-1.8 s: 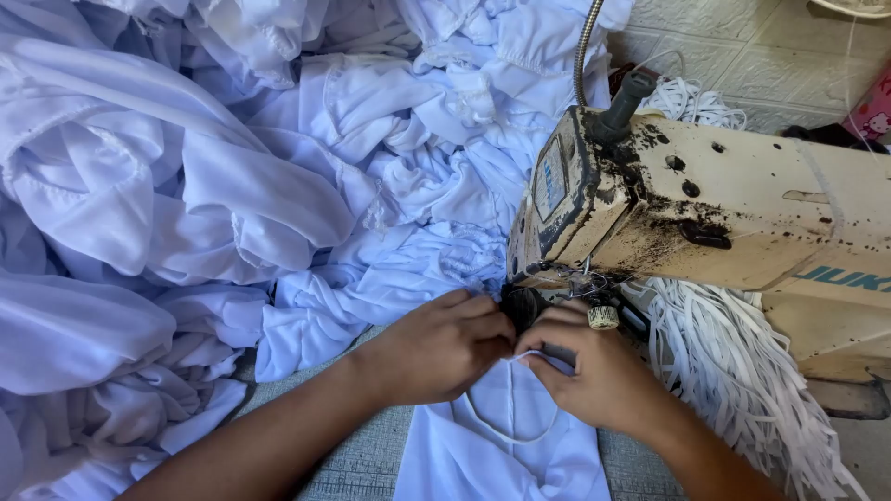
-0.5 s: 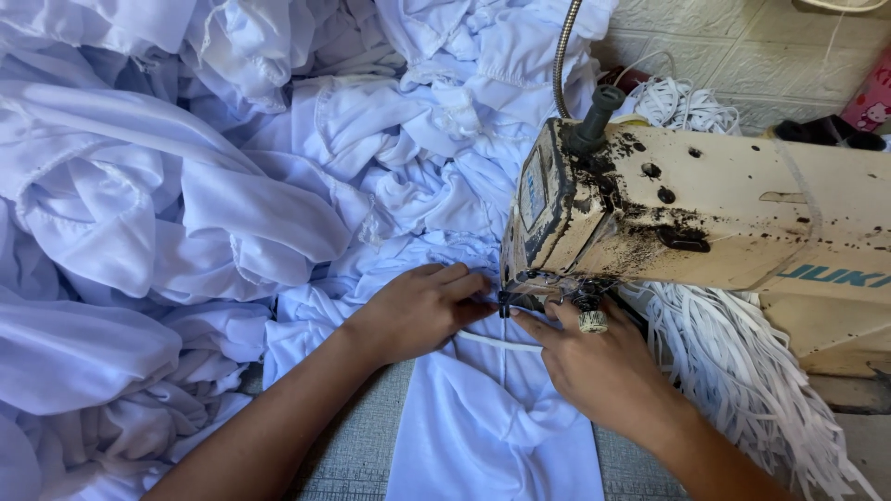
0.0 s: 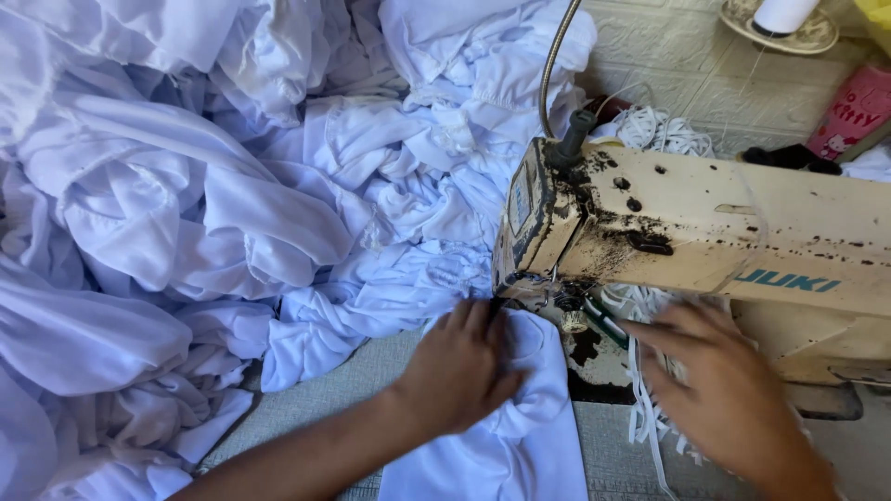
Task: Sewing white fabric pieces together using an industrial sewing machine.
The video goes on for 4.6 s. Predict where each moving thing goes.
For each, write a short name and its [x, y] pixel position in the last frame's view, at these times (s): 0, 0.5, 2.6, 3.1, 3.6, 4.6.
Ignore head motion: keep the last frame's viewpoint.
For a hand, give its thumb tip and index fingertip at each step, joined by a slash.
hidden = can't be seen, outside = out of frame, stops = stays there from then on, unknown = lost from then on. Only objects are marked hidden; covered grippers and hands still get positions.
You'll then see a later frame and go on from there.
white fabric piece: [515, 431] [526, 421] [379, 371] [382, 387] [411, 380] [369, 402]
white elastic strip: [537, 341] [539, 342] [459, 339] [463, 345] [467, 349] hidden
green thread snips: [606, 323] [606, 323] [606, 323] [568, 329] [530, 336] [588, 341]
left hand: [529, 370]/[501, 313] [542, 380]/[510, 309] [406, 357]/[486, 331] [418, 364]/[490, 333] [499, 276]/[472, 248] outside/[369, 469]
right hand: [645, 356]/[622, 321] [839, 419]/[834, 378] unknown

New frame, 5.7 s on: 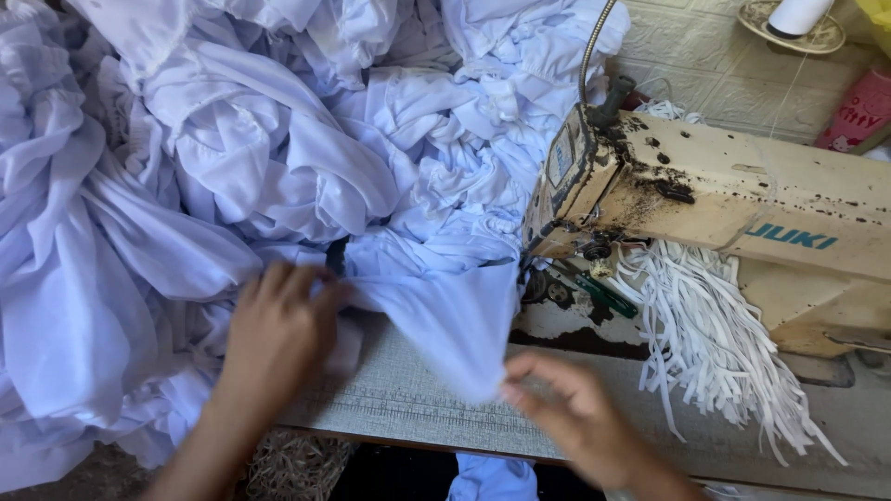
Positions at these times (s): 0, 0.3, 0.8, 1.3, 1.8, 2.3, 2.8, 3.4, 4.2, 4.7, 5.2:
white fabric piece: [439, 313] [444, 371] [446, 317] [440, 359] [431, 353] [450, 305] [448, 277] [395, 273] [478, 296] [431, 350] [432, 356]
left hand: [316, 298]/[348, 284] [508, 330]/[490, 310] [556, 404]/[524, 408] outside/[504, 450] outside/[513, 466] [485, 449]/[551, 384] [482, 413]/[536, 353] [519, 334]/[511, 286] [523, 450]/[533, 395] outside/[498, 430] outside/[508, 455]
right hand: [507, 393]/[483, 392] [429, 456]/[434, 447] [545, 479]/[562, 470] [553, 482]/[551, 486] [527, 475]/[532, 483] [512, 465]/[522, 470] [524, 423]/[533, 421] [531, 336]/[529, 327] [521, 479]/[515, 454] [537, 459]/[536, 459] [541, 458]/[526, 427]

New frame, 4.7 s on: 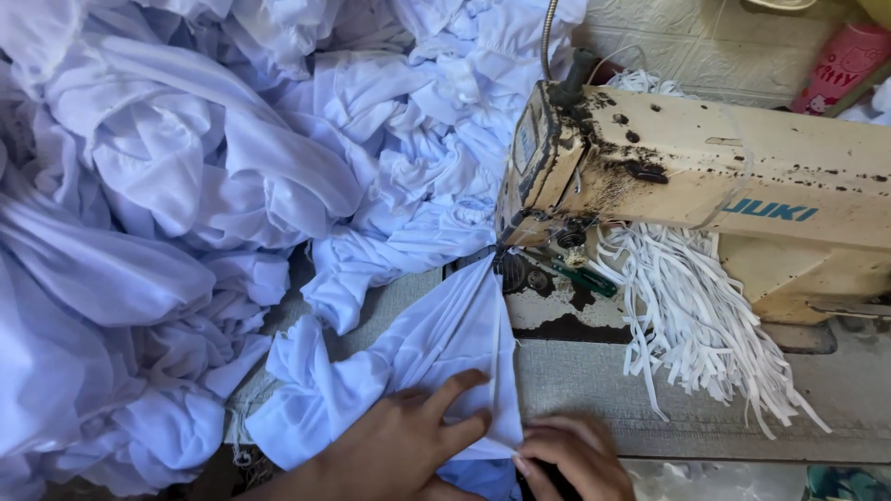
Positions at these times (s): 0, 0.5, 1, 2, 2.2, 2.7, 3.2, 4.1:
white fabric piece: [404, 348] [404, 353] [390, 384] [380, 265] [366, 270] [382, 337] [347, 280] [402, 309]
left hand: outside/[479, 424] outside/[487, 451] [497, 430]/[539, 359] [493, 348]/[502, 282] [502, 344]/[490, 280] [513, 317]/[429, 313] [494, 302]/[446, 348] [463, 458]/[524, 369]
right hand: [518, 451]/[517, 451] [523, 449]/[506, 418] [512, 449]/[502, 437] [522, 337]/[501, 314] [517, 314]/[505, 295] [482, 385]/[457, 322] [486, 359]/[479, 328] [500, 483]/[498, 468]

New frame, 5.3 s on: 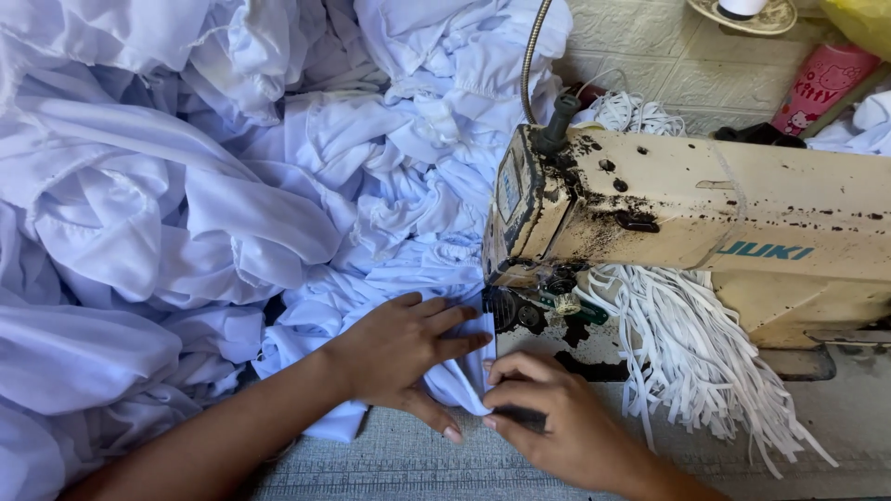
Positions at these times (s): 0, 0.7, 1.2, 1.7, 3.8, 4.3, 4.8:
white fabric piece: [355, 306] [333, 322] [354, 343] stops
left hand: [451, 441]/[487, 339] [467, 395]/[458, 311] outside/[461, 463] unknown
right hand: [488, 421]/[481, 408] [458, 382]/[466, 320] [479, 409]/[481, 373] outside/[483, 495] outside outside unknown

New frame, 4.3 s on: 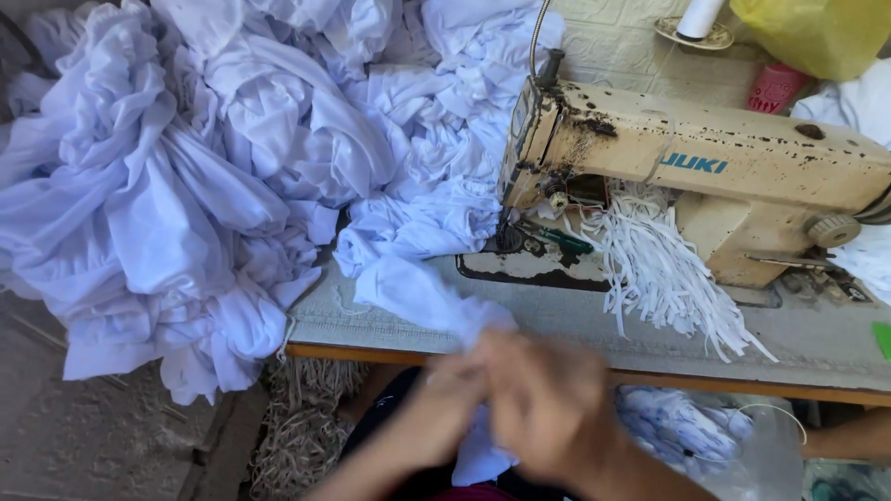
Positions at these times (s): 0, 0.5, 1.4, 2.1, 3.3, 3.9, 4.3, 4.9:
white fabric piece: [445, 320] [541, 419] [572, 398] [514, 433] [500, 304] [499, 300] [504, 299] [508, 309]
white elastic strip: hidden hidden hidden hidden hidden hidden [658, 293] [744, 289]
left hand: [499, 370]/[519, 382] [509, 443]/[495, 459] [576, 398]/[544, 339] [528, 350]/[487, 391] [481, 227]/[475, 228] [456, 186]/[440, 204] [515, 240]/[503, 247] [547, 269]/[543, 274]
right hand: [502, 369]/[481, 349] [149, 221]/[194, 198] [617, 365]/[592, 323] [606, 368]/[598, 373] [540, 249]/[513, 245] [637, 321]/[608, 302] [667, 311]/[654, 296] [782, 276]/[802, 272]

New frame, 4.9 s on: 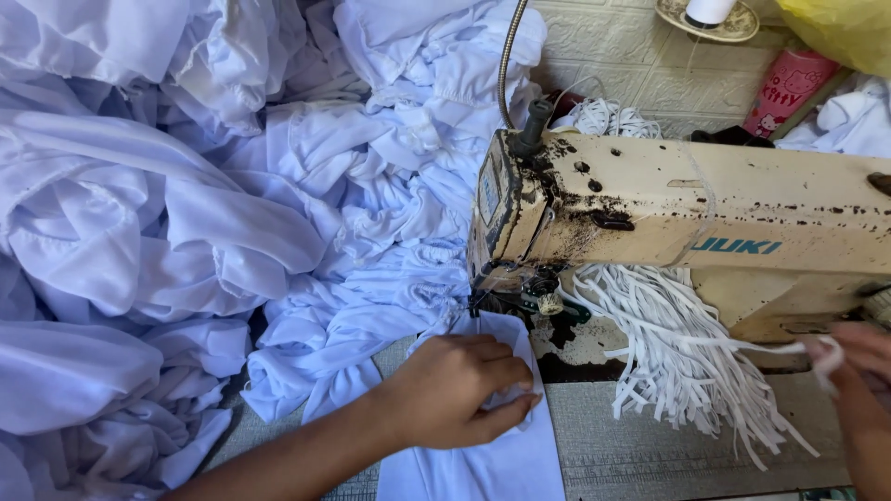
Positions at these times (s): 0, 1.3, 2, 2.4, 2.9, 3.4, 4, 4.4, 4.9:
white fabric piece: [480, 456] [458, 425] stops
white elastic strip: [763, 347] [529, 300] [523, 377] [517, 379] [519, 383] [518, 356] [497, 352] [487, 372] [484, 397]
left hand: [531, 401]/[525, 395] [409, 247]/[420, 251] [508, 370]/[509, 382] [506, 370]/[516, 381] [513, 385]/[517, 391] [495, 344]/[492, 364] [499, 355]/[503, 345] [473, 320]/[477, 317] [471, 342]/[474, 346]
right hand: [812, 339]/[834, 329] [698, 353]/[696, 349] [538, 404]/[529, 374] [519, 407]/[512, 364] [520, 398]/[520, 394] [501, 369]/[514, 349] [504, 353]/[506, 347] [499, 324]/[494, 322] [492, 350]/[490, 350]

